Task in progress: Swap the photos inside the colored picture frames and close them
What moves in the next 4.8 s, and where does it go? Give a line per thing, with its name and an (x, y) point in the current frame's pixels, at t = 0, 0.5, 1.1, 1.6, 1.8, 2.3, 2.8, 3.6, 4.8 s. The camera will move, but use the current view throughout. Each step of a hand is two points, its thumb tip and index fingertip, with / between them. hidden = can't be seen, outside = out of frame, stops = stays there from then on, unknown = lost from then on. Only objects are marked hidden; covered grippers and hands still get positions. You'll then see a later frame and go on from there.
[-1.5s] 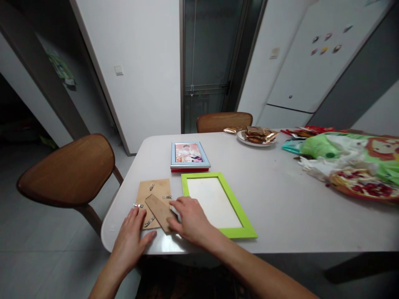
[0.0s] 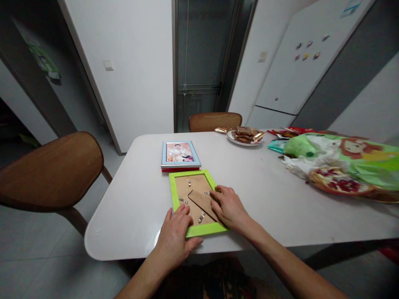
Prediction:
lime green picture frame: (197, 200) (197, 200) (196, 200) (196, 200) (196, 200) (198, 200) (195, 199) (197, 202) (237, 191)
left hand: (197, 240)/(194, 225) (194, 237)/(191, 227) (191, 236)/(191, 221) (190, 236)/(190, 215) (191, 235)/(190, 215) (191, 237)/(189, 225) (190, 236)/(190, 219) (191, 239)/(190, 224) (247, 208)/(230, 192)
right hand: (214, 199)/(209, 194) (214, 202)/(208, 196) (201, 224)/(192, 217) (184, 203)/(180, 205) (184, 205)/(178, 205) (189, 183)/(187, 184) (187, 175)/(187, 175) (203, 230)/(194, 226) (254, 190)/(252, 181)

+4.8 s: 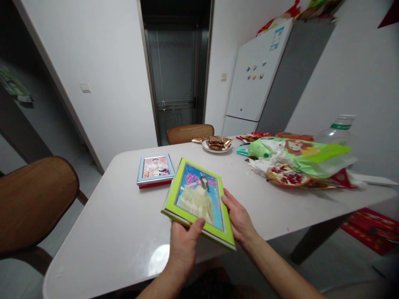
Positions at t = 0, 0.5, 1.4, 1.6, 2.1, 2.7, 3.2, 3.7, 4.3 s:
lime green picture frame: (199, 200) (221, 191) (217, 194) stops
photo of woman in yellow dress: (200, 196) (220, 190) (215, 193) stops
light blue picture frame: (155, 168) (155, 168) (152, 171) (147, 181) (163, 217) (165, 223) (163, 224) (160, 225) (158, 225)
brown backing board with stand (blue frame's): hidden hidden hidden hidden (164, 213) (165, 222) stops
pink portrait photo with cream back: (155, 167) (155, 167) (153, 171) (149, 180) hidden hidden hidden hidden hidden
left hand: (202, 216)/(192, 202) (209, 212)/(206, 208) (150, 190)/(152, 193) (144, 191)/(144, 187) (171, 253)/(178, 234) (162, 269)/(159, 239) (160, 270)/(158, 244) (160, 268)/(157, 247) (159, 269)/(157, 249)
right hand: (217, 197)/(217, 188) (231, 182)/(230, 175) (157, 187)/(156, 182) (158, 204)/(153, 195) (182, 208)/(176, 197) (185, 220)/(181, 212) (178, 210)/(176, 208) (145, 229)/(146, 227) (160, 200)/(160, 201)

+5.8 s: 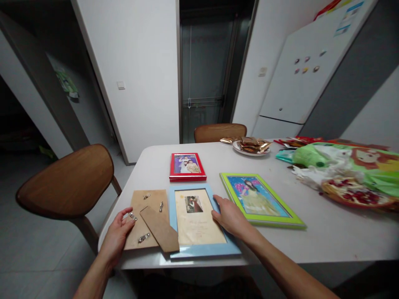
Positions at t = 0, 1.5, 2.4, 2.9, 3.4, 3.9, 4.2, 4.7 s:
brown backing board with stand (blue frame's): (148, 218) (144, 219) (144, 219) (144, 219) (144, 219) (147, 220) (146, 219) (184, 212)
pink portrait photo with cream back: (198, 216) (170, 215) (196, 207) (204, 213) (201, 215) stops
left hand: (137, 219)/(133, 209) (157, 230)/(153, 221) (180, 212)/(173, 199) (195, 242)/(194, 222) (197, 241)/(197, 229) (145, 248)/(138, 224) (144, 249)/(137, 227) (184, 240)/(178, 212)
right hand: (216, 210)/(214, 196) (213, 207)/(211, 196) (207, 199)/(202, 189) (212, 200)/(206, 192) (210, 205)/(212, 191) (163, 231)/(165, 217) (153, 239)/(150, 215) (205, 226)/(195, 211)

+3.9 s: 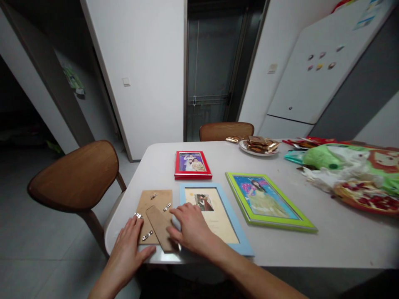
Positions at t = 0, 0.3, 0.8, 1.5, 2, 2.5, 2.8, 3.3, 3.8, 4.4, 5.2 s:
light blue picture frame: (211, 217) (211, 217) (211, 217) (211, 217) (210, 208) (210, 209) (208, 213) stops
brown backing board with stand (blue frame's): (153, 216) (152, 216) (191, 209) (206, 209) (206, 209) (206, 210) stops
left hand: (150, 243)/(143, 220) (149, 244)/(142, 223) (189, 237)/(184, 209) (201, 233)/(202, 224) (209, 249)/(200, 223) (209, 250)/(200, 223) (209, 253)/(201, 224) (208, 252)/(200, 224) (210, 253)/(200, 224) (208, 253)/(202, 223) (206, 251)/(201, 228)
right hand: (169, 227)/(170, 213) (158, 235)/(156, 211) (211, 225)/(201, 209) (223, 217)/(216, 211) (221, 206)/(215, 201) (222, 207)/(218, 206) (222, 207)/(219, 206) (197, 191)/(196, 193) (196, 187)/(199, 184) (191, 210)/(190, 212) (218, 243)/(206, 242)

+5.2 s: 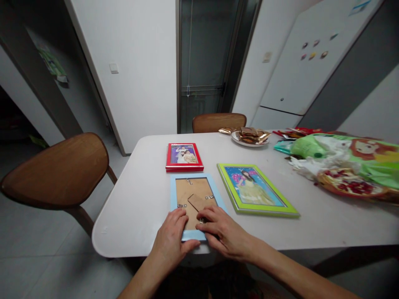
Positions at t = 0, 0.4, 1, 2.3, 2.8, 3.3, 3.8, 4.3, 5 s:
light blue picture frame: (196, 205) (200, 205) (249, 176) (255, 188) stops
pink portrait photo with cream back: hidden hidden (250, 174) (254, 185) stops
red picture frame: (184, 155) (184, 155) (184, 155) (184, 156) (201, 173) (193, 204) (191, 206) stops
purple wedding photo with cream back: (184, 154) (184, 154) (184, 154) (184, 155) (197, 174) hidden hidden hidden hidden
left hand: (195, 243)/(191, 220) (194, 242)/(195, 234) (243, 194)/(225, 171) (178, 179)/(176, 167) (195, 172)/(187, 160) (177, 205)/(169, 186) (168, 210)/(165, 193) stops
right hand: (206, 235)/(195, 234) (229, 203)/(223, 193) (264, 178)/(262, 167) (199, 160)/(200, 159) (213, 181)/(211, 175) (190, 242)/(175, 223) (173, 244)/(167, 226) (204, 195)/(201, 197) (172, 195)/(173, 199)

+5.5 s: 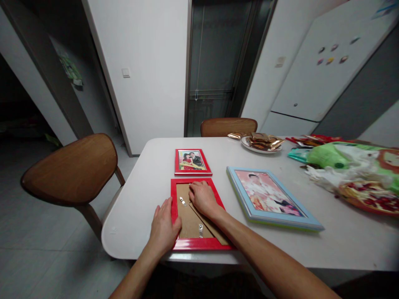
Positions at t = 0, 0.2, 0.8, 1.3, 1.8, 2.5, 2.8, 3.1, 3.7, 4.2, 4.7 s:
red picture frame: (199, 212) (199, 213) (200, 213) (202, 215) (204, 216) (207, 214) (209, 213) (206, 209) (204, 213) (206, 216) (206, 216)
brown backing board with stand (red frame's): (197, 211) (197, 211) (197, 211) (199, 211) (155, 206) (152, 216) (144, 217) stops
purple wedding photo with cream back: hidden hidden hidden hidden (200, 211) (204, 210) (203, 202) (175, 196) (170, 208) (169, 207) (192, 197)
left hand: (176, 216)/(174, 198) (176, 216)/(173, 198) (176, 216)/(173, 199) (181, 215)/(174, 200) (146, 207)/(147, 205) (149, 212)/(145, 198) (221, 233)/(220, 204) (172, 209)/(169, 187) (151, 222)/(149, 208) (173, 233)/(175, 208) (182, 203)/(183, 193)
right hand: (190, 191)/(189, 190) (190, 193)/(185, 188) (199, 223)/(194, 213) (204, 214)/(199, 201) (212, 202)/(210, 191) (223, 202)/(220, 183) (218, 193)/(221, 177) (222, 198)/(220, 183) (221, 203)/(218, 197) (186, 204)/(185, 185) (206, 196)/(201, 188)

